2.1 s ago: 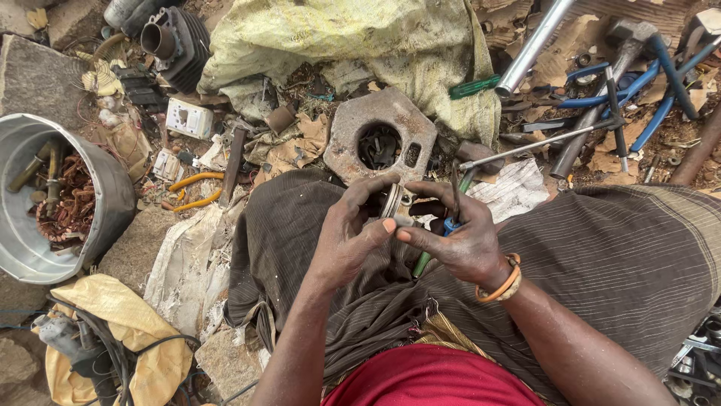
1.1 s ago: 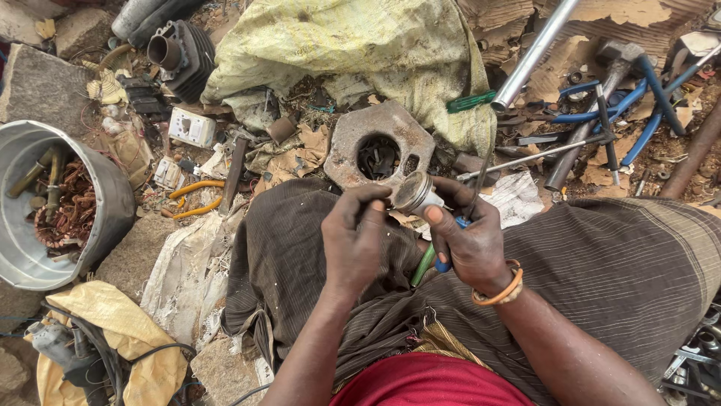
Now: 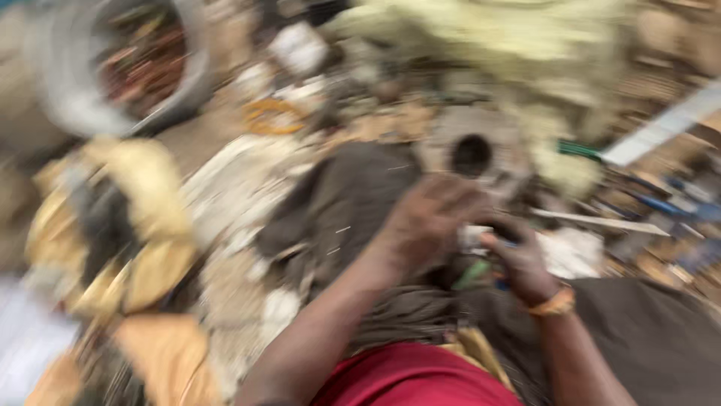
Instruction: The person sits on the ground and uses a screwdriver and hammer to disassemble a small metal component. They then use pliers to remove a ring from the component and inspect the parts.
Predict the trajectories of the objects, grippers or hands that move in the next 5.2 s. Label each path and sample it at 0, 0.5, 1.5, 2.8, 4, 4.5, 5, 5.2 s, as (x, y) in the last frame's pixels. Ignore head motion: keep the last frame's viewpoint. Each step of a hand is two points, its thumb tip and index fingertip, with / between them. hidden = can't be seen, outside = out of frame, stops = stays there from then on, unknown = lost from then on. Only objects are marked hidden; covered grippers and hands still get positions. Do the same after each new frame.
small metal piston: (473, 238) (465, 203) (491, 209) (480, 213) (485, 207) (483, 209) (486, 212) (476, 214)
blue-handled screwdriver: (496, 235) (495, 225) (532, 237) (524, 239) (518, 235) (518, 238) (529, 239) (511, 240)
left hand: (445, 211)/(474, 195) (53, 261)/(41, 251) (495, 228)/(485, 188) (480, 226)/(472, 188) (488, 222)/(477, 185) (485, 225)/(475, 189) (489, 222)/(474, 189) (495, 229)/(485, 188)
right hand: (483, 236)/(479, 217) (481, 205)/(473, 199) (486, 239)/(502, 198) (481, 239)/(492, 201) (490, 226)/(485, 206) (494, 222)/(483, 208) (490, 236)/(500, 200) (479, 235)/(476, 207)

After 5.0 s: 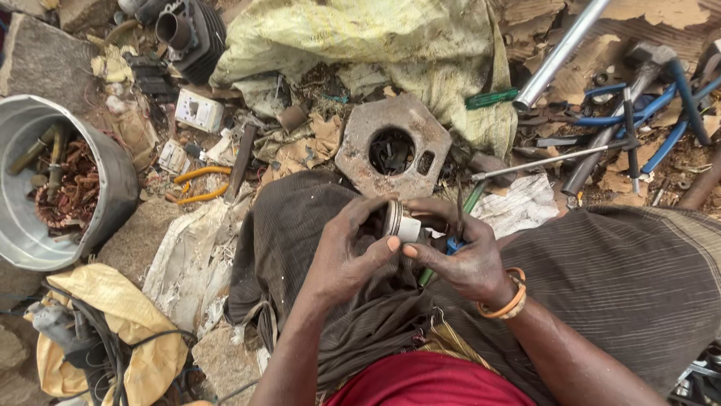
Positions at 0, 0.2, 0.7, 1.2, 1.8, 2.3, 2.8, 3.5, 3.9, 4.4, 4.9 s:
small metal piston: (402, 224) (397, 226) (400, 224) (398, 227) (397, 220) (395, 223) (401, 219) (397, 222) (408, 216) (401, 224) (395, 206)
blue-handled screwdriver: (454, 237) (452, 232) (451, 244) (438, 257) (446, 245) (453, 234) (452, 229) (446, 236) (459, 229) (449, 229) (436, 246)
thin metal piston ring: hidden hidden hidden hidden hidden hidden hidden (388, 214) (380, 219) (381, 216) (146, 374)
left hand: (398, 242)/(390, 198) (398, 254)/(394, 198) (391, 241)/(387, 204) (387, 242)/(389, 204) (392, 245)/(390, 197) (394, 246)/(388, 193) (391, 237)/(393, 197) (385, 235)/(394, 198) (382, 241)/(391, 192) (377, 219)/(388, 193) (86, 341)/(87, 333)
right hand: (411, 250)/(414, 203) (412, 243)/(409, 207) (400, 256)/(414, 206) (398, 260)/(405, 216) (400, 257)/(414, 207) (403, 251)/(413, 200) (410, 243)/(413, 208) (397, 251)/(406, 200) (414, 241)/(419, 198) (407, 243)/(410, 204) (405, 213)/(400, 191)

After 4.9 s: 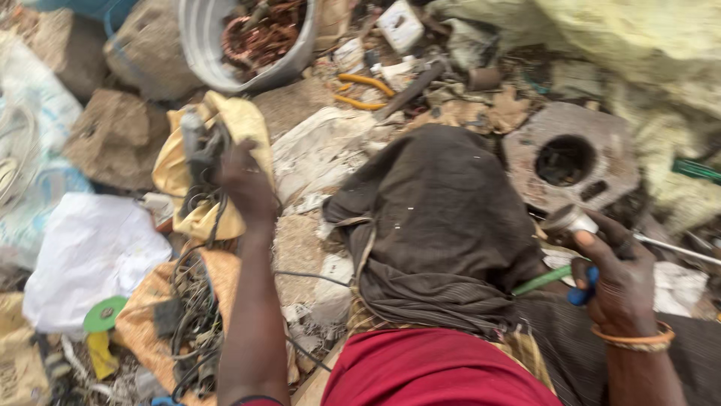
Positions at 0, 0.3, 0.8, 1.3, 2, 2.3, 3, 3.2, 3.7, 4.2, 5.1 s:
small metal piston: (570, 223) (571, 218) (586, 246) (594, 246) (550, 209) (546, 217) (551, 222) (552, 224) (548, 217) (548, 222) (562, 233)
blue-handled screwdriver: (586, 284) (603, 269) (628, 292) (629, 292) (581, 253) (564, 251) hidden hidden hidden (559, 245) (570, 311)
thin metal piston ring: (273, 207) (161, 201) hidden hidden hidden hidden hidden hidden hidden hidden hidden
left hand: (254, 151)/(260, 146) (200, 175)/(200, 169) (372, 172)/(392, 148) (609, 263)/(582, 227) (566, 232)/(556, 184) (573, 250)/(557, 197) (570, 260)/(565, 202) (575, 258)/(563, 211) (580, 252)/(562, 210) (566, 238)/(555, 208) (580, 245)/(573, 215)
right hand: (582, 236)/(583, 214) (586, 230)/(586, 212) (587, 271)/(607, 238) (575, 278)/(613, 239) (593, 267)/(584, 243) (582, 268)/(578, 251) (574, 269)/(565, 257) (571, 270)/(560, 260) (571, 268)/(563, 257) (580, 264)/(571, 249) (608, 252)/(593, 231)

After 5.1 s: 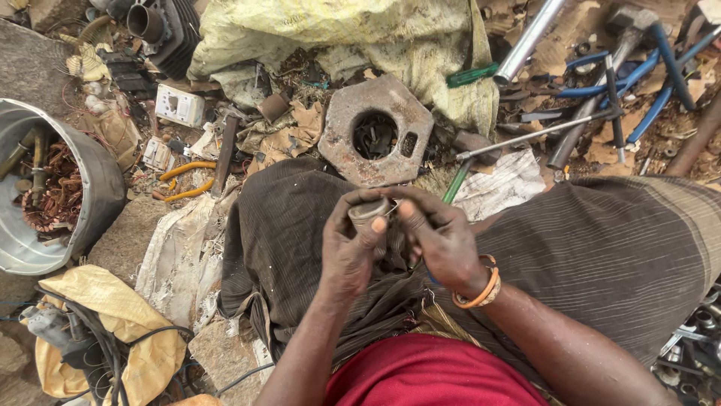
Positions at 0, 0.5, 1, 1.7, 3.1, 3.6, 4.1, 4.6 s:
small metal piston: (370, 217) (361, 238) (404, 346) hidden (352, 215) (384, 154) (351, 110) (325, 72)
blue-handled screwdriver: (428, 265) (435, 242) (476, 210) (429, 233) (525, 126) stops
left hand: (379, 223)/(372, 193) (340, 235)/(376, 210) (412, 326)/(442, 312) (147, 318)/(138, 310) (332, 201)/(339, 211) (326, 126)/(343, 133) (246, 88)/(271, 85) (240, 85)/(270, 76)
right hand: (408, 207)/(394, 194) (434, 179)/(427, 191) (484, 144)/(474, 151) (398, 207)/(393, 200) (358, 255)/(343, 208) (384, 169)/(387, 136) (351, 105)/(360, 98) (312, 88)/(327, 55)

